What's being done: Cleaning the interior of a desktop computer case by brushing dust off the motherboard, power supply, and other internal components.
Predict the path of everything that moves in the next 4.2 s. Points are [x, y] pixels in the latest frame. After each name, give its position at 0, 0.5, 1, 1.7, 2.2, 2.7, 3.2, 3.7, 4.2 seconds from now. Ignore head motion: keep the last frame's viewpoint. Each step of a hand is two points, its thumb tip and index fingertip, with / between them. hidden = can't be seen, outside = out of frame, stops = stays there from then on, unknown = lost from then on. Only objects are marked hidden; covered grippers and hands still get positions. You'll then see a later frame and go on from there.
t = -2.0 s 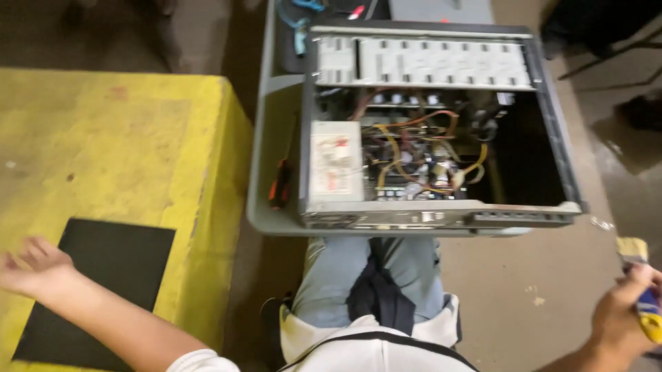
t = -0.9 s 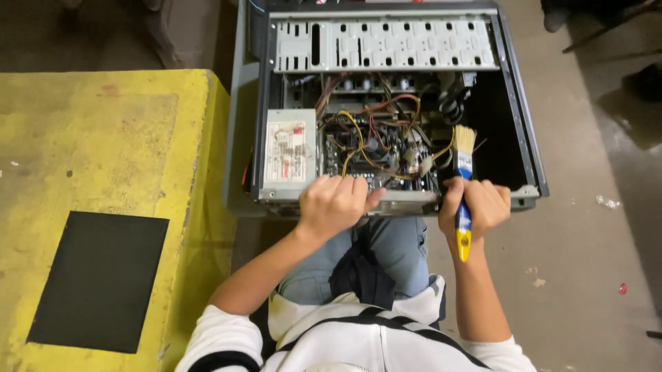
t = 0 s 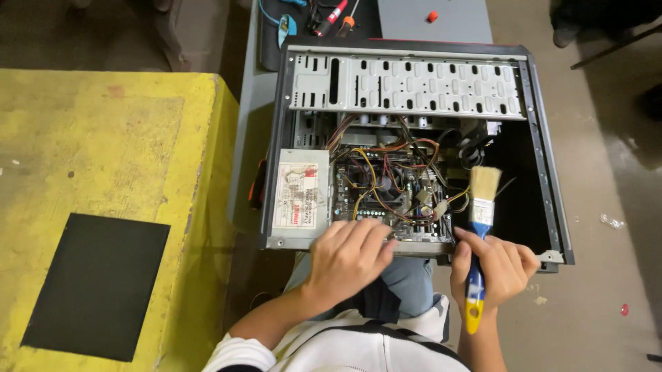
open desktop computer case: [412, 150] [414, 156] [404, 155] [408, 151] [410, 157] [411, 154] [409, 156] [406, 161] [405, 172]
paintbrush with blue and yellow handle: [479, 246] [518, 174] [395, 59] [552, 61] [374, 55] [505, 51] [447, 48] [326, 48] [327, 68]
left hand: [389, 231]/[378, 236] [292, 217]/[289, 198] [281, 228]/[293, 236] [284, 227]/[299, 240] [286, 230]/[301, 243] [286, 228]/[299, 241] [285, 230]/[300, 244] [269, 231]/[274, 223] [247, 228]/[255, 215]
right hand: [467, 237]/[458, 236] [502, 175]/[495, 157] [386, 45]/[382, 65] [542, 46]/[537, 62] [365, 38]/[368, 64] [498, 39]/[482, 50] [453, 37]/[439, 39] [314, 39]/[314, 56] [321, 72]/[313, 85]

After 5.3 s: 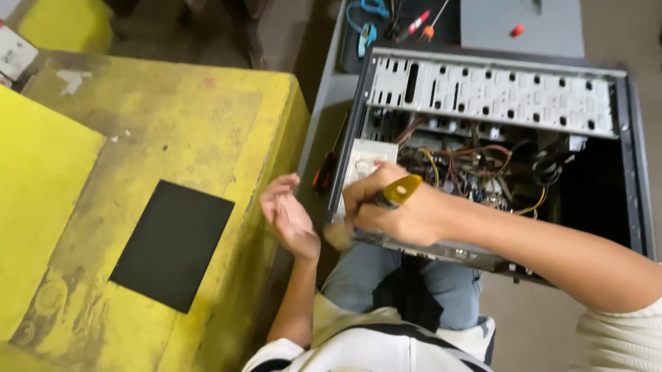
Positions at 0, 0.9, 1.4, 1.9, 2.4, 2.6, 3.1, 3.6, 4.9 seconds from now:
open desktop computer case: [494, 155] [488, 155] [484, 152] [485, 146] [481, 135] [480, 134] [480, 136] [479, 144] [476, 146]
paintbrush with blue and yellow handle: [370, 209] [556, 251] [646, 338] outside outside outside outside outside [551, 46]
left hand: [278, 208]/[289, 191] [334, 200]/[352, 180] [324, 205]/[347, 178] [321, 204]/[344, 182] [323, 202]/[348, 190] [325, 205]/[349, 190] [329, 203]/[352, 191] [327, 206]/[353, 191] [339, 202]/[356, 198]
right hand: [360, 220]/[365, 231] [535, 252]/[524, 257] [616, 357]/[594, 323] [644, 358]/[633, 332] outside outside outside/[652, 21] outside [552, 38]/[543, 57]

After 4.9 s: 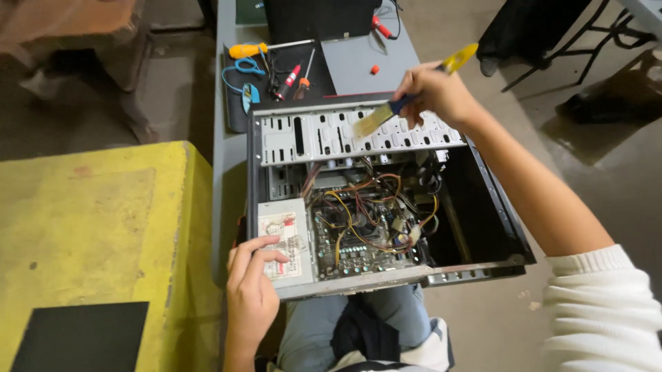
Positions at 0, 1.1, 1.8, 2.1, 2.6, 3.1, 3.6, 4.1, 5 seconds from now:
open desktop computer case: [378, 191] [368, 181] [368, 196] [372, 202] [380, 194] [380, 199] stops
paintbrush with blue and yellow handle: [414, 93] [420, 125] [289, 119] [286, 118] [283, 183] [288, 241] [357, 283] [332, 353] [385, 344]
left hand: [267, 271]/[284, 262] [274, 272]/[289, 262] [268, 278]/[287, 268] [267, 283]/[286, 270] [257, 258]/[269, 240] [208, 315]/[213, 276] [242, 278]/[257, 242] [262, 263]/[257, 233] [260, 267]/[251, 236]
right hand: [412, 87]/[411, 102] [420, 132]/[419, 113] [283, 118]/[281, 132] [285, 125]/[278, 142] [280, 171]/[277, 194] [281, 257]/[279, 272] [345, 305]/[362, 301] [334, 368]/[338, 362] [372, 357]/[376, 350]

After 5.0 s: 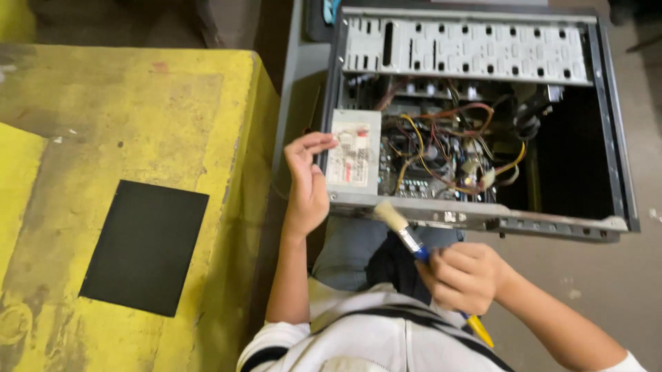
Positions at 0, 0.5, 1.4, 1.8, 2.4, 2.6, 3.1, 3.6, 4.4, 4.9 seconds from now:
paintbrush with blue and yellow handle: [432, 269] [481, 277] [498, 280] [508, 282] [450, 268] [481, 288] [410, 260] [419, 264] [585, 336] hidden
left hand: [322, 175]/[320, 140] [323, 175]/[327, 141] [317, 162]/[327, 145] [316, 163]/[328, 147] [319, 161]/[339, 152] [320, 162]/[343, 156] [319, 164]/[343, 158] [319, 165]/[343, 158] [320, 170]/[341, 153] [323, 175]/[347, 160]
right hand: [417, 277]/[422, 272] [472, 272]/[471, 278] [488, 287]/[472, 273] [493, 306]/[480, 273] [454, 280]/[437, 266] [476, 287]/[463, 281] [413, 265]/[403, 263] [416, 271]/[409, 262] [565, 320]/[563, 306] unknown

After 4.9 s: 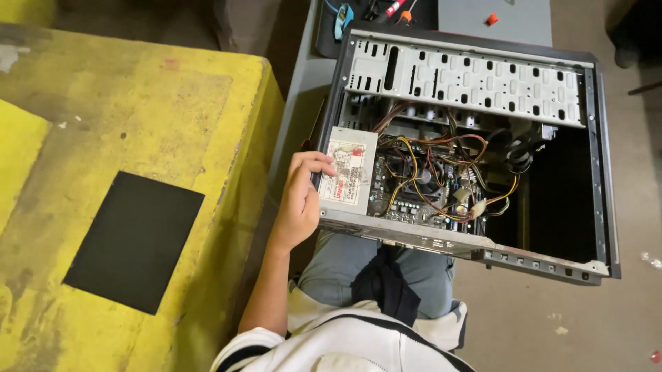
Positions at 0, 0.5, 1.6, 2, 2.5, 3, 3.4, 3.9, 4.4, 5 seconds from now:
paintbrush with blue and yellow handle: hidden hidden [534, 73] [429, 50] [411, 64] [407, 59] stops
left hand: [309, 187]/[333, 176] [308, 186]/[337, 173] [479, 94]/[478, 72] [417, 56]/[413, 46] [409, 70]/[414, 48] [543, 112]/[551, 113] [524, 135]/[556, 127] [519, 134]/[557, 125] [522, 136]/[555, 123] [525, 135]/[559, 123]

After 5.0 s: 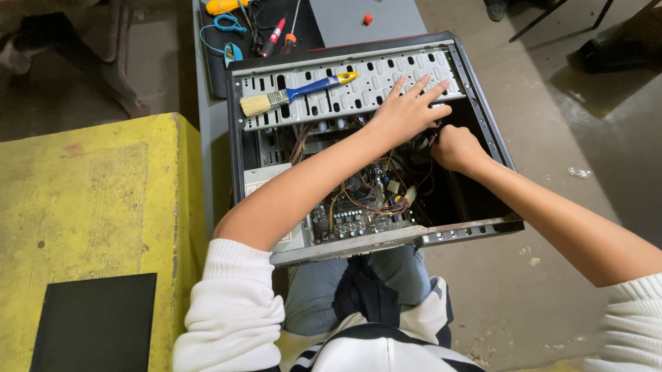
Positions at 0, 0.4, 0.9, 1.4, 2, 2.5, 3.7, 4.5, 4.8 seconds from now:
coiled black cable: [426, 139] [425, 159] [429, 161] [412, 138] [421, 126] [417, 119] [409, 123] [403, 117] [403, 116]
left hand: [430, 123]/[453, 106] [432, 122]/[453, 104] [421, 162]/[435, 144] [399, 143]/[401, 129] [406, 143]/[411, 125] [399, 135]/[401, 123] [395, 137]/[399, 124] [390, 132]/[396, 116] [388, 129]/[394, 119]
right hand: [434, 142]/[446, 150] [433, 167]/[445, 166] [427, 169]/[444, 169] [433, 147]/[420, 146] [407, 145]/[400, 135] [404, 149]/[398, 139] [401, 153]/[396, 139] [401, 157]/[397, 141] [400, 158]/[397, 141]

